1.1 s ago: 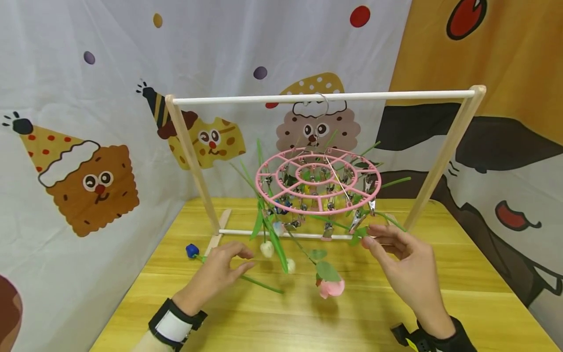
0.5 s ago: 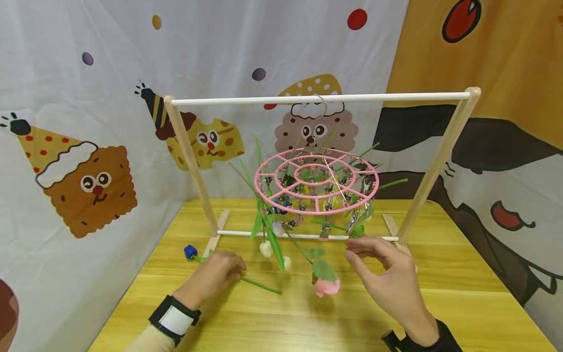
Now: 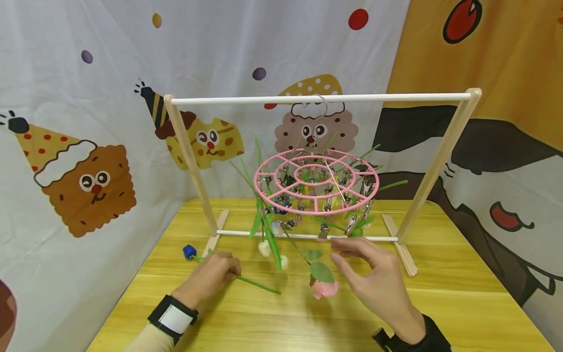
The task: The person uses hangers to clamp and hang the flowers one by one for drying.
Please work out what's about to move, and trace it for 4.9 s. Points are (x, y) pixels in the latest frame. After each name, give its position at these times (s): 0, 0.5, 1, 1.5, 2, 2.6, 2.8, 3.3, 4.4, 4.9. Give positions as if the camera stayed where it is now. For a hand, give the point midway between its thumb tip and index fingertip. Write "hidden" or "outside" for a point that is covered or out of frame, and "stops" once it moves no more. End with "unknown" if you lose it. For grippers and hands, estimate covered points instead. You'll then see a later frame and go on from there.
blue flower with green stem: (231, 274) (235, 271) (238, 263) (247, 251) (259, 245) (284, 242) (290, 241) (299, 243) (311, 235) (313, 236)
left hand: (240, 277) (240, 274) (243, 265) (252, 254) (269, 238) (287, 230) (294, 232) (303, 237) (311, 236) (309, 237)
right hand: (337, 254) (333, 240) (328, 230) (327, 229) (327, 231) (325, 232) (327, 233) (331, 235) stops

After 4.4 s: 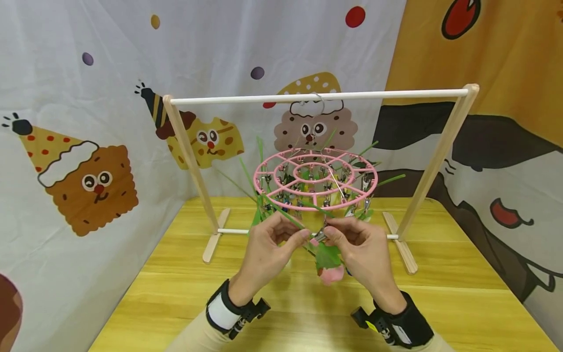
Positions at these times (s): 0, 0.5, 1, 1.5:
blue flower with green stem: (309, 233) (312, 234) (317, 233) (325, 231)
left hand: (309, 234) (307, 235) (303, 239) (289, 242)
right hand: (329, 229) (329, 229) (334, 228) (342, 226)

